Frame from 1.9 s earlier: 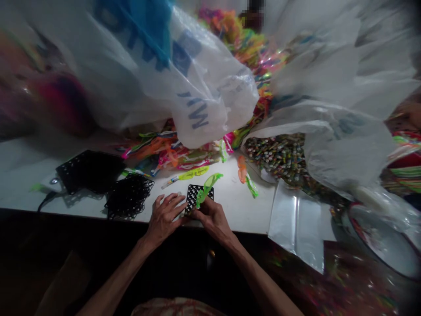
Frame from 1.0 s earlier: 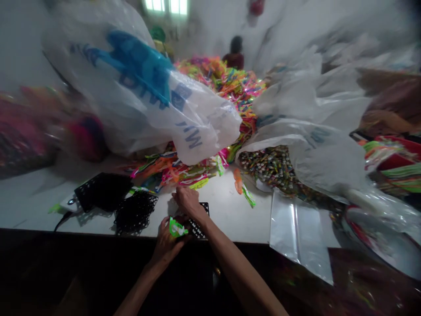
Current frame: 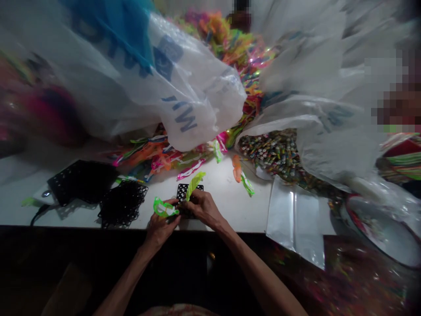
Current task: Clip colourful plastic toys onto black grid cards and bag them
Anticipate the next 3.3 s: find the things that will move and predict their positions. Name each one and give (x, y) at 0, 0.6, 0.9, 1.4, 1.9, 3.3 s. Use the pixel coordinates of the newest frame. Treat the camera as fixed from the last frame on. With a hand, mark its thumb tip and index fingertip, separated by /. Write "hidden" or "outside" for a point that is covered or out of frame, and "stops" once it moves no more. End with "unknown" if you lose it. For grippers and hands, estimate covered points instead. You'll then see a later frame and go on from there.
black grid card: (189, 198) (184, 201) (185, 202) (185, 208) stops
green plastic toy: (164, 208) (151, 213) (156, 204) (158, 203) (153, 207) (153, 209)
yellow plastic toy: (194, 184) (168, 207) (160, 199) (158, 199) (154, 202) (153, 205)
pink plastic toy: (189, 170) (189, 170) (189, 170) (187, 169) (182, 176) (160, 195)
light green plastic toy: (217, 151) (217, 151) (217, 151) (217, 151) (217, 151) (181, 167)
left hand: (179, 213)/(179, 205) (174, 212)/(166, 188) (172, 196)/(168, 181) (169, 196)/(168, 183) stops
right hand: (187, 203)/(185, 204) (177, 208)/(177, 210) (172, 210)/(171, 211) (209, 163)/(202, 161) (179, 198)/(180, 199) (182, 190)/(186, 190)

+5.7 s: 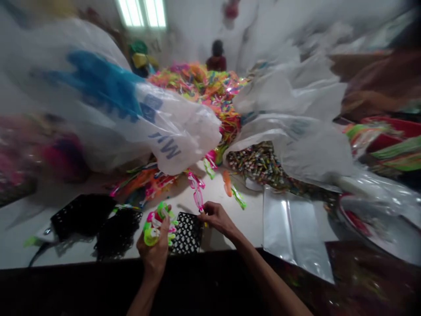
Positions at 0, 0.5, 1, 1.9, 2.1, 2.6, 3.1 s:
pink and white plastic toy: (197, 193) (192, 194) (185, 197) (163, 207) (163, 207) (163, 207) hidden
yellow plastic toy: hidden hidden hidden (203, 191) (207, 188) (191, 192) (173, 213)
right hand: (199, 216)/(202, 214) (187, 214)/(187, 214) (188, 208)/(184, 203) (215, 205)/(218, 207) (219, 207)/(217, 205) (183, 215)/(183, 217) (185, 216)/(181, 216)

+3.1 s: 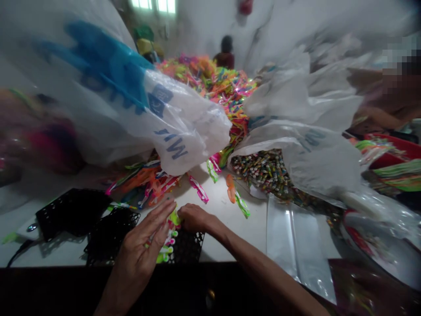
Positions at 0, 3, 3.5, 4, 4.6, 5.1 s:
white plastic bag with blue print: (128, 98) (98, 106) (100, 92) (110, 105) stops
orange plastic toy: hidden hidden (204, 201) (204, 201) (194, 200) (199, 210)
left hand: (168, 227)/(173, 205) (154, 112)/(150, 107) (164, 133)/(169, 131) (135, 278)/(126, 219) (161, 238)/(156, 209) unknown

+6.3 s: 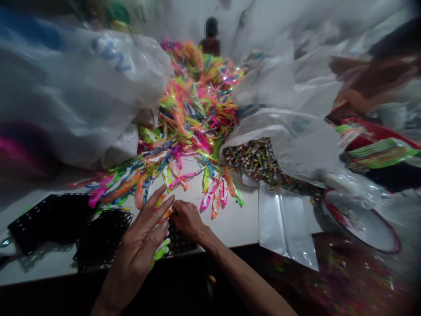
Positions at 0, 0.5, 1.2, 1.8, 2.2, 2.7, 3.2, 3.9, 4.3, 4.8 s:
orange plastic toy: (166, 208) (149, 213) (149, 213) hidden hidden hidden hidden hidden hidden hidden
pink plastic toy: (184, 179) (185, 173) (179, 189) (155, 216) (155, 216) (155, 216) (155, 216) hidden hidden hidden
orange plastic toy: (178, 175) (178, 175) (178, 175) (178, 175) (178, 174) (174, 194) (171, 198) (161, 221) (158, 219) (153, 218)
left hand: (165, 219)/(168, 196) (153, 219)/(151, 194) (148, 218)/(151, 195) (147, 218)/(155, 196) (145, 218)/(153, 196) (147, 215)/(155, 195) (146, 217)/(155, 197) (143, 217)/(152, 198) (153, 217)/(160, 197) (144, 242)/(152, 215)
right hand: (176, 215)/(173, 214) (202, 175)/(197, 176) (174, 214)/(170, 202) (174, 204)/(164, 189) (182, 167)/(170, 168) (191, 200)/(188, 194) (190, 209)/(189, 210) (171, 224)/(171, 228) (171, 223)/(167, 222) (219, 182)/(214, 181)

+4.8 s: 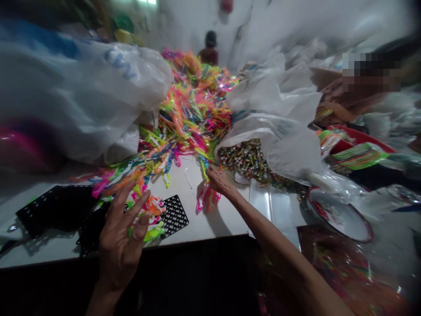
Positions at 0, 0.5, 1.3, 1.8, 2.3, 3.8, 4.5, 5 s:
bright pink plastic toy: (201, 198) (194, 194) (184, 188) (213, 219) (192, 229) (203, 234) (175, 293) (184, 275)
left hand: (146, 214)/(154, 194) (154, 212)/(162, 194) (148, 219)/(157, 196) (209, 221)/(218, 209) (201, 205)/(200, 204) (207, 231)/(207, 223) (218, 269)/(224, 237) (224, 266)/(231, 241)
right hand: (213, 178)/(209, 177) (207, 181)/(205, 182) (188, 203)/(189, 204) (212, 207)/(213, 222) (207, 177)/(205, 179) (209, 232)/(205, 227) (230, 270)/(232, 278) (231, 271)/(234, 277)

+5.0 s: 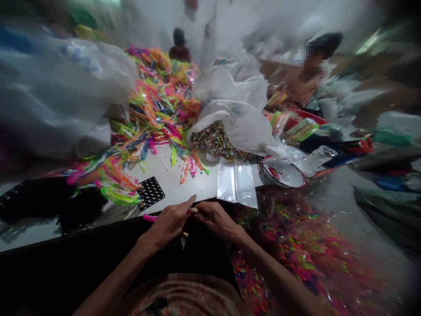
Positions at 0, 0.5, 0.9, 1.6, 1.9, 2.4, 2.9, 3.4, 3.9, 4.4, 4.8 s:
bright pink plastic toy: (153, 219) (161, 214) (158, 201) (153, 174) (133, 194) hidden hidden hidden hidden hidden hidden
orange and white plastic toy: (184, 170) (184, 170) (184, 170) (184, 170) (184, 170) (182, 170) (156, 164) (127, 176) (121, 170) (121, 170) hidden
blue plastic toy: hidden hidden hidden hidden hidden hidden (175, 151) (175, 151) (175, 151) (174, 146) (152, 163)
left hand: (188, 214)/(195, 198) (184, 221)/(202, 203) (180, 215)/(197, 199) (119, 170)/(125, 155) (128, 178)/(126, 159) (131, 173)/(135, 166) (125, 176)/(132, 164) (130, 174)/(128, 155) (127, 177)/(130, 167) stops
right hand: (194, 216)/(197, 220) (193, 220)/(192, 221) (187, 218)/(187, 220) (143, 189)/(146, 194) (144, 194)/(143, 196) (187, 156)/(186, 159) (159, 186)/(157, 187) (146, 200)/(139, 183) (192, 161)/(190, 156) (179, 160)/(179, 162) (166, 183)/(166, 184)

